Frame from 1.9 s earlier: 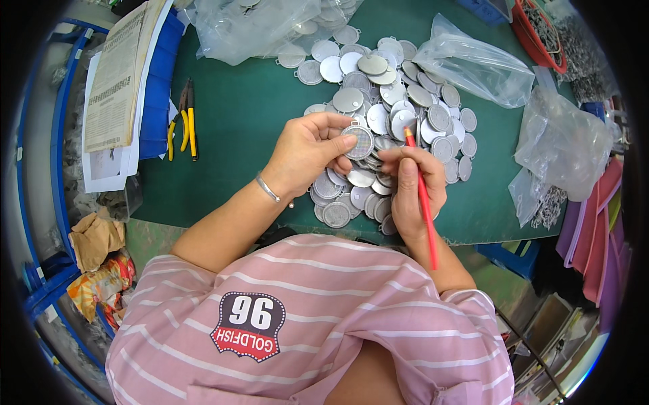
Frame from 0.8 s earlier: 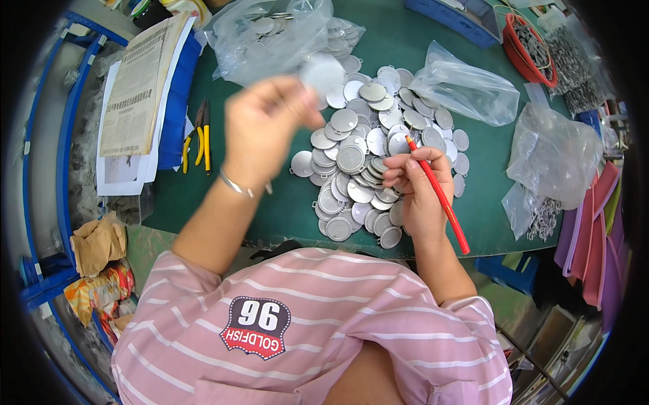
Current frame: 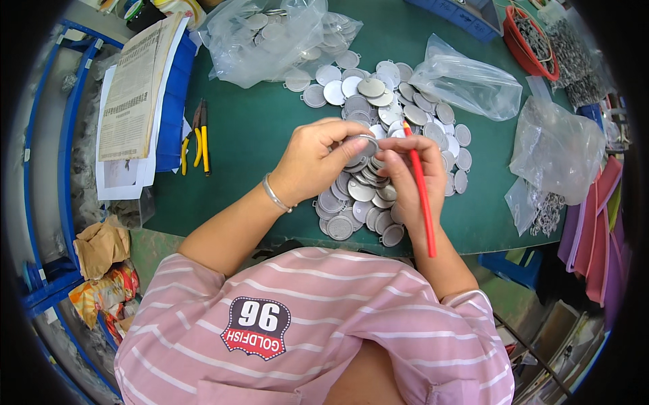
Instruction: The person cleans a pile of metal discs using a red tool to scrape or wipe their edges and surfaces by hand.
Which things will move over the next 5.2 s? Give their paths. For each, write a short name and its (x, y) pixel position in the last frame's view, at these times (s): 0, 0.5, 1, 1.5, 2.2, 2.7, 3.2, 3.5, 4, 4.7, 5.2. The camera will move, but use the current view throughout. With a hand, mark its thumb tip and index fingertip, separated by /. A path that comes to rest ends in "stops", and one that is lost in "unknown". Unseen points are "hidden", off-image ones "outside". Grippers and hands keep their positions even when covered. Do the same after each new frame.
red pencil-shaped scraping tool: (423, 189) (428, 201) (433, 211) (429, 210) (429, 211) (410, 203) (431, 198) (444, 198) (441, 198) (434, 205) (427, 206)
round silver metal disc: (362, 147) (360, 154) (361, 160) (361, 163) (361, 164) (360, 162) (373, 162) (295, 46) hidden hidden hidden
round silver metal disc: hidden (331, 125) (331, 125) (331, 125) (331, 125) (331, 125) (331, 125) (331, 125) (343, 136) (358, 153) (360, 154)
left hand: (361, 140)/(362, 134) (358, 146)/(356, 142) (359, 154)/(358, 148) (360, 156)/(359, 150) (359, 157)/(358, 151) (358, 155)/(359, 150) (356, 152)/(363, 161) (286, 58)/(293, 61) (334, 120)/(329, 110) (358, 151)/(355, 142) unknown
right hand: (391, 155)/(401, 145) (405, 162)/(406, 146) (401, 181)/(405, 181) (395, 177)/(398, 181) (397, 178)/(400, 182) (384, 176)/(392, 163) (396, 163)/(406, 160) (413, 158)/(419, 158) (409, 161)/(416, 159) (412, 163)/(408, 151) (395, 177)/(401, 179)

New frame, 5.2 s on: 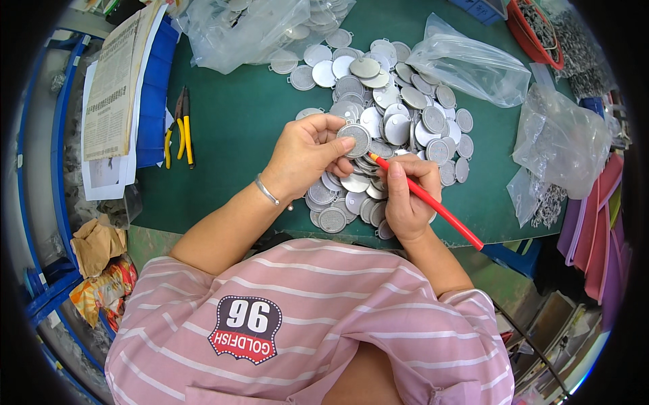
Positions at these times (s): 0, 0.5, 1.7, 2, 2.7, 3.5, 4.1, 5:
red pencil-shaped scraping tool: (427, 197) (427, 199) (416, 204) (408, 202) (432, 185) (440, 185) (414, 183) (430, 206)
round silver metal disc: (353, 140) (355, 142) (354, 143) (353, 145) (368, 150) hidden hidden hidden
round silver metal disc: (310, 118) (310, 118) (310, 118) (310, 118) (310, 118) (339, 135) (363, 149) (356, 149)
right hand: (392, 165)/(399, 168) (388, 165)/(397, 167) (371, 173)/(382, 173) (366, 173)/(376, 174) (391, 146)/(405, 140) (410, 144)/(412, 139) (381, 147)/(389, 142) (394, 174)/(404, 178)

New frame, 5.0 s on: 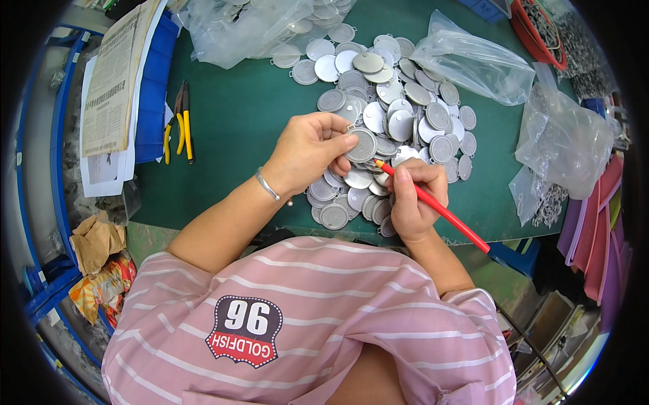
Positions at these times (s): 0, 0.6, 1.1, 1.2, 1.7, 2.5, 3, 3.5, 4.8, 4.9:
red pencil-shaped scraping tool: (433, 204) (435, 201) (433, 198) (434, 199) (430, 202) (424, 206) (403, 198) (450, 176) (425, 184) (435, 190)
round silver metal disc: (359, 145) (360, 146) (358, 148) (359, 148) (360, 148) (359, 145) (358, 144) (378, 140) hidden hidden
round silver metal disc: (331, 100) (331, 100) (331, 100) (331, 100) (331, 100) (331, 100) (331, 100) (331, 100) (361, 135) (356, 136)
right hand: (398, 170)/(408, 175) (405, 168)/(414, 170) (400, 167)/(409, 169) (402, 169)/(412, 171) (397, 169)/(406, 172) (386, 175)/(396, 176) (373, 165)/(378, 156) (414, 139)/(416, 132) (398, 139)/(399, 127) (410, 143)/(411, 126)

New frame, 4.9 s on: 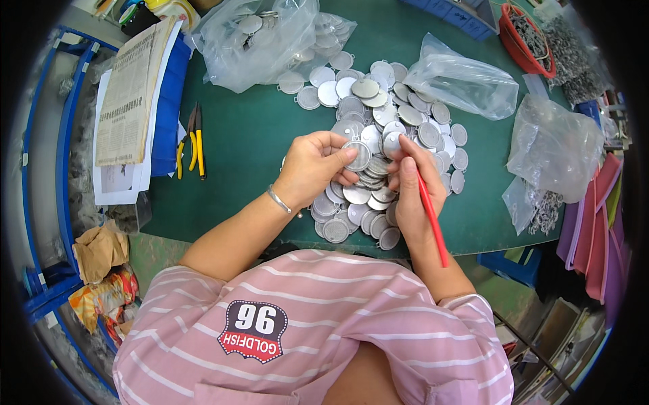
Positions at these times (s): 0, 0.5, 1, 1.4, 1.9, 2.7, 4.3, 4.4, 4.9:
red pencil-shaped scraping tool: (427, 202) (424, 211) (421, 212) (415, 216) (403, 213) (444, 193) (427, 208) stops
round silver metal disc: (355, 156) (356, 157) (357, 157) (358, 158) (357, 157) (283, 43) hidden hidden hidden
round silver metal disc: (290, 82) (290, 82) (290, 82) (290, 82) (290, 82) (290, 82) (352, 158) stops
left hand: (356, 149)/(353, 147) (356, 151)/(354, 149) (358, 150)/(355, 150) (358, 153)/(354, 153) (357, 150)/(353, 152) (271, 64)/(270, 58) (353, 151)/(356, 146) (353, 152)/(356, 147) (354, 156)/(356, 150)
right hand: (403, 160)/(403, 145) (389, 179)/(393, 185) (385, 179)/(390, 184) (376, 186)/(385, 189) (368, 184)/(374, 176) (414, 155)/(415, 149) (397, 177)/(402, 172) (393, 182)/(399, 185) (393, 180)/(397, 183)

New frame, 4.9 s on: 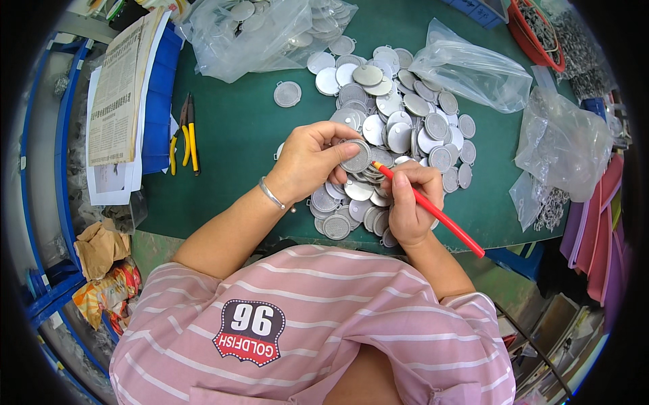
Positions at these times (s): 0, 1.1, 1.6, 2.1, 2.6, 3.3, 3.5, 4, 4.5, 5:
red pencil-shaped scraping tool: (430, 207) (424, 212) (395, 204) (443, 189) (437, 193) (410, 195) (426, 201) (429, 208) (425, 204) (423, 207)
round silver metal disc: (354, 155) (353, 156) (356, 159) (369, 160) hidden hidden hidden hidden hidden hidden
round silver metal disc: (287, 94) (287, 94) (287, 94) (287, 94) (289, 93) (359, 152) stops
left hand: (356, 148)/(358, 142) (357, 146)/(357, 144) (350, 141)/(359, 142) (349, 147)/(360, 150) (296, 96)/(285, 82) (357, 146)/(351, 141) (354, 146)/(349, 142) unknown
right hand: (397, 175)/(402, 178) (384, 180)/(389, 184) (366, 176)/(370, 166) (409, 150)/(411, 145) (408, 155)/(409, 149) (380, 155)/(387, 151) (409, 160)/(408, 145) (397, 176)/(398, 181) (392, 170)/(395, 172) (390, 175)/(391, 180)

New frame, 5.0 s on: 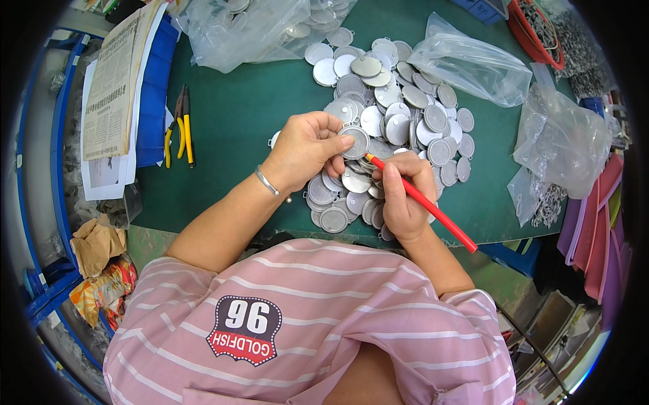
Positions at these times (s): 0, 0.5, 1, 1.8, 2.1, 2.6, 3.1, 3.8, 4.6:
red pencil-shaped scraping tool: (422, 199) (419, 205) (405, 202) (443, 187) (440, 187) (426, 188) (426, 197) (399, 206) (397, 208)
round silver metal disc: (354, 142) (354, 142) (353, 141) (273, 20) hidden hidden hidden hidden hidden
round silver metal disc: hidden hidden hidden (336, 116) (336, 116) (349, 133) stops
left hand: (353, 138)/(348, 137) (354, 137)/(349, 135) (353, 136)/(349, 130) (259, 35)/(257, 22) (333, 111)/(327, 90) (345, 122)/(342, 122) (351, 127)/(345, 126) (347, 125)/(345, 124) (345, 122)/(347, 123)
right hand: (388, 167)/(389, 173) (384, 173)/(389, 176) (373, 168)/(378, 163) (414, 146)/(412, 139) (409, 147)/(409, 139) (394, 152)/(398, 129) (387, 165)/(396, 169) (361, 176)/(374, 175) (363, 173)/(376, 171)

